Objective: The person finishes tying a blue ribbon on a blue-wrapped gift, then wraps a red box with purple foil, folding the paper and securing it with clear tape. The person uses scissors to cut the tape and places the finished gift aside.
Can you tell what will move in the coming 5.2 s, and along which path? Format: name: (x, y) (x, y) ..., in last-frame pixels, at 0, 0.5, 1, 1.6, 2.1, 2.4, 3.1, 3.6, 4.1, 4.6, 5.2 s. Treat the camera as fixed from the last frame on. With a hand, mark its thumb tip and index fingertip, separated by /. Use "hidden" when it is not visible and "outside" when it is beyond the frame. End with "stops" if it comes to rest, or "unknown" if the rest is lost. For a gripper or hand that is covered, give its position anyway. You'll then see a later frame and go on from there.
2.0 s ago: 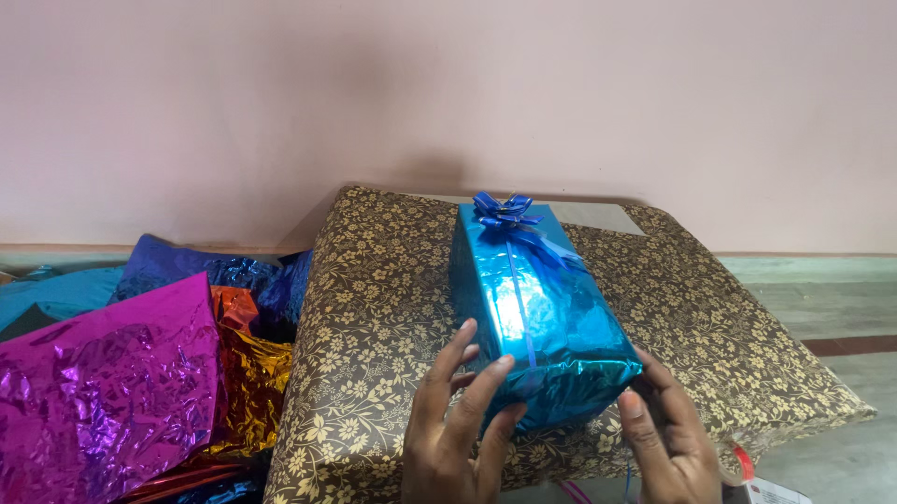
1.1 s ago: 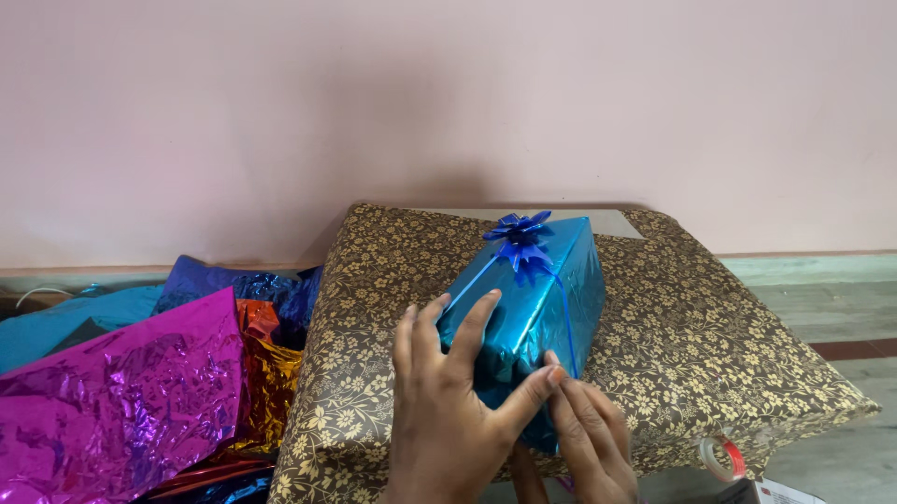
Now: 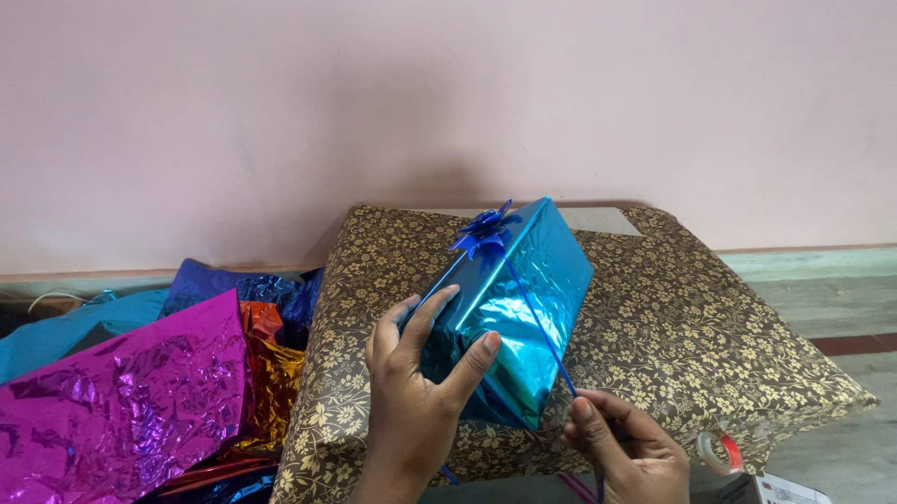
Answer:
blue foil-wrapped gift box: (516, 311) (523, 340) (539, 368) (549, 361) (550, 365) (542, 361) (538, 361) (537, 346) (523, 341) (521, 352) (494, 372)
blue ribbon with bow: (486, 235) (523, 247) (564, 267) (566, 279) (564, 276) (559, 272) (559, 265) (515, 241) (499, 240) (469, 272) (562, 350)
left hand: (494, 341)/(452, 293) (522, 425)/(482, 344) (547, 479)/(524, 394) (593, 460)/(538, 387) (656, 431)/(583, 320) (587, 448)/(578, 315) (566, 410)/(571, 303) (528, 362)/(519, 267) (511, 349)/(504, 258) (487, 364)/(472, 292) (468, 345)/(439, 259)
right hand: (586, 409)/(583, 398) (683, 399)/(681, 395) (782, 385)/(784, 385) (675, 405)/(681, 401) (696, 407)/(699, 402) (680, 417)/(685, 404) (639, 357)/(641, 343) (602, 352)/(595, 350) (607, 351)/(599, 345) (611, 316)/(599, 316) (567, 326)/(556, 325)

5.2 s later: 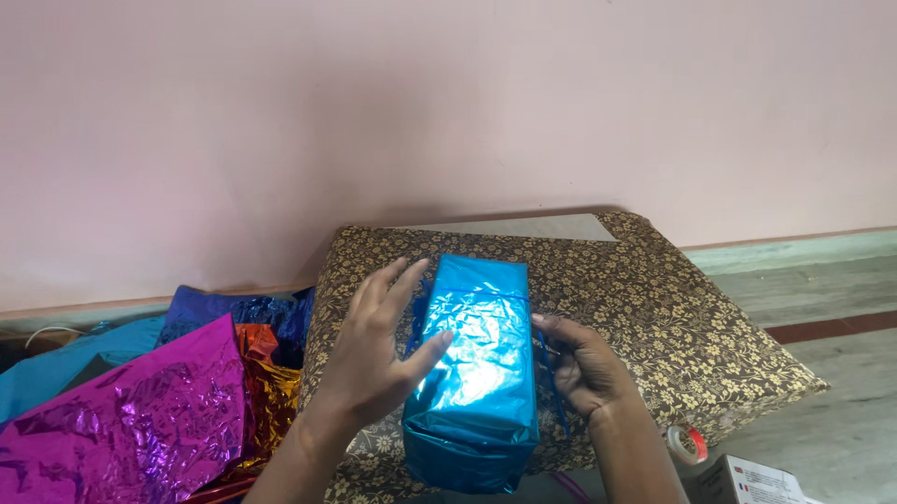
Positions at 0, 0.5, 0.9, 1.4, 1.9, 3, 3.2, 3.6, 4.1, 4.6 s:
blue ribbon with bow: (540, 343) (544, 370) (550, 334) (559, 337) (558, 337) (557, 339) (556, 340) (555, 344) (554, 348) (553, 353)
piece of clear tape: hidden hidden hidden hidden hidden (598, 373) (560, 317) (532, 308) (532, 316) (537, 310)
left hand: (446, 342)/(417, 263) (520, 335)/(517, 314) (520, 329)/(515, 310) (527, 330)/(521, 308) (524, 330)/(518, 310) (523, 337)/(520, 313) (523, 344)/(520, 316) (526, 347)/(520, 320) (525, 346)/(520, 294) (526, 349)/(509, 325)
right hand: (542, 320)/(533, 320) (535, 320)/(529, 325) (588, 334)/(585, 340) (645, 438)/(647, 425) (616, 434)/(623, 421) (608, 383)/(604, 384) (569, 324)/(560, 328) (549, 313)/(538, 309) stops

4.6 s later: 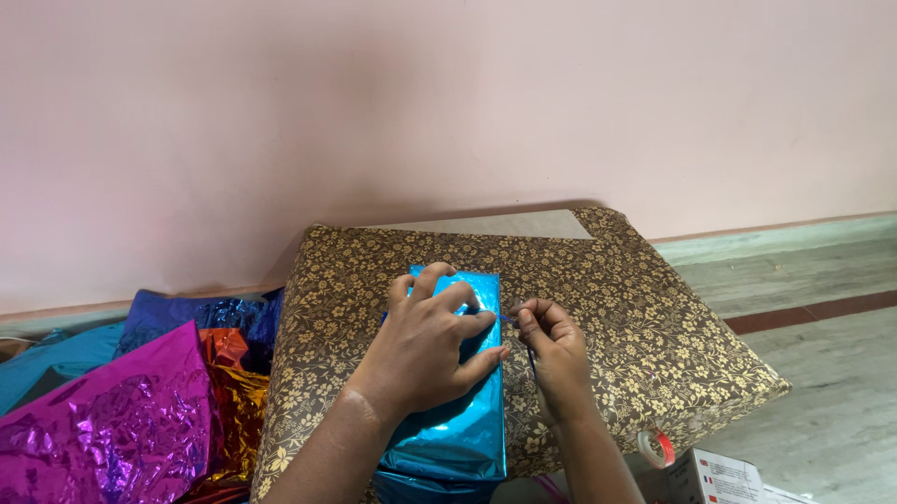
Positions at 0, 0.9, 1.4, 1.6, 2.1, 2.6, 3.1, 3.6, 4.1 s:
piece of clear tape: (514, 309) (504, 308) (499, 312) (499, 312) (497, 313) (492, 314) (490, 314) (493, 311) hidden
left hand: (502, 356)/(485, 330) (501, 356)/(486, 327) (501, 355)/(488, 326) (502, 353)/(488, 323) (499, 354)/(486, 325) (498, 356)/(487, 325) (497, 354)/(480, 326) (495, 352)/(476, 329) (470, 311)/(467, 292)
right hand: (524, 311)/(521, 308) (512, 315)/(511, 322) (506, 314)/(505, 318) (507, 315)/(509, 314) (505, 322)/(508, 313) (526, 343)/(499, 314) (532, 358)/(493, 322) (530, 366)/(497, 316) (505, 380)/(513, 347)

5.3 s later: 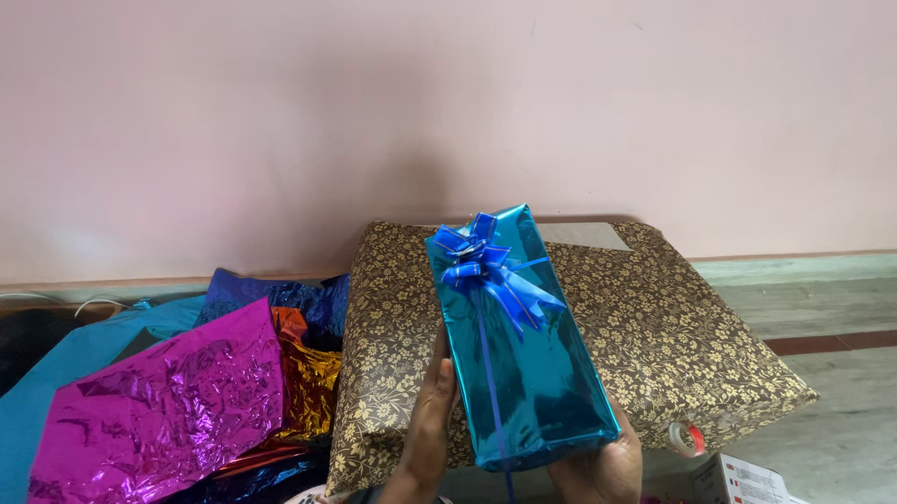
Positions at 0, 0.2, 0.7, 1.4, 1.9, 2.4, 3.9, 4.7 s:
blue foil-wrapped gift box: (521, 343) (515, 343) (484, 337) (466, 341) (468, 336) (546, 286) outside (818, 403)
blue ribbon with bow: (481, 262) (480, 260) (461, 260) (447, 265) (445, 263) (527, 208) outside (833, 358)
left hand: (444, 362)/(444, 318) (448, 366)/(445, 319) (430, 336)/(414, 309) (418, 336)/(406, 301) (427, 348)/(413, 324) (518, 337)/(489, 279) (754, 344)/(738, 316) (742, 359)/(724, 325)
right hand: (603, 387)/(565, 362) (594, 400)/(558, 375) (553, 337)/(520, 310) (510, 347)/(498, 314) (522, 361)/(518, 338) (613, 336)/(598, 300) outside (874, 440)/(872, 435)

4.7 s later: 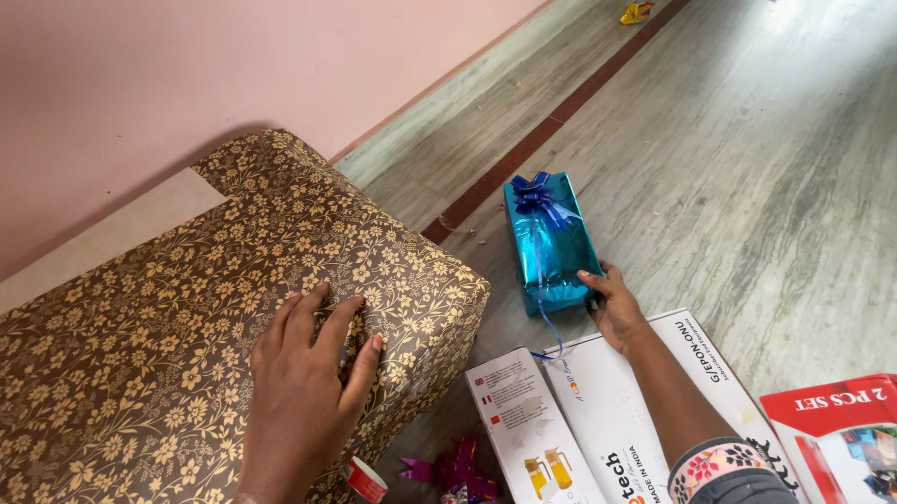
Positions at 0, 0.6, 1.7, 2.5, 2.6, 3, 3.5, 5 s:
blue foil-wrapped gift box: (551, 245) (558, 264) stops
left hand: (372, 343)/(349, 296) (365, 337)/(349, 307) outside outside outside outside outside outside
right hand: (584, 274)/(590, 258) (580, 269)/(593, 250) outside outside outside outside outside outside

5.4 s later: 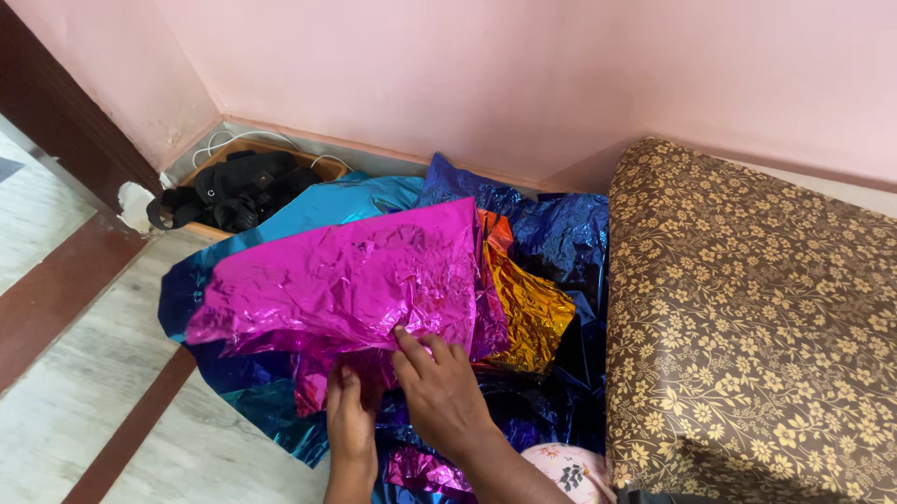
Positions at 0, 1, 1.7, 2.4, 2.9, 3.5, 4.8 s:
purple foil sheet: (350, 291) (253, 366) (381, 153) (802, 290) (828, 342) (858, 350) outside
left hand: (350, 373)/(354, 359) (395, 387)/(369, 365) (347, 359)/(281, 368) (465, 292)/(457, 275) (541, 309)/(529, 285) (585, 304)/(556, 278) (896, 417)/(844, 327)
right hand: (412, 384)/(398, 352) (310, 489)/(319, 452) (759, 449)/(781, 295) outside outside outside outside

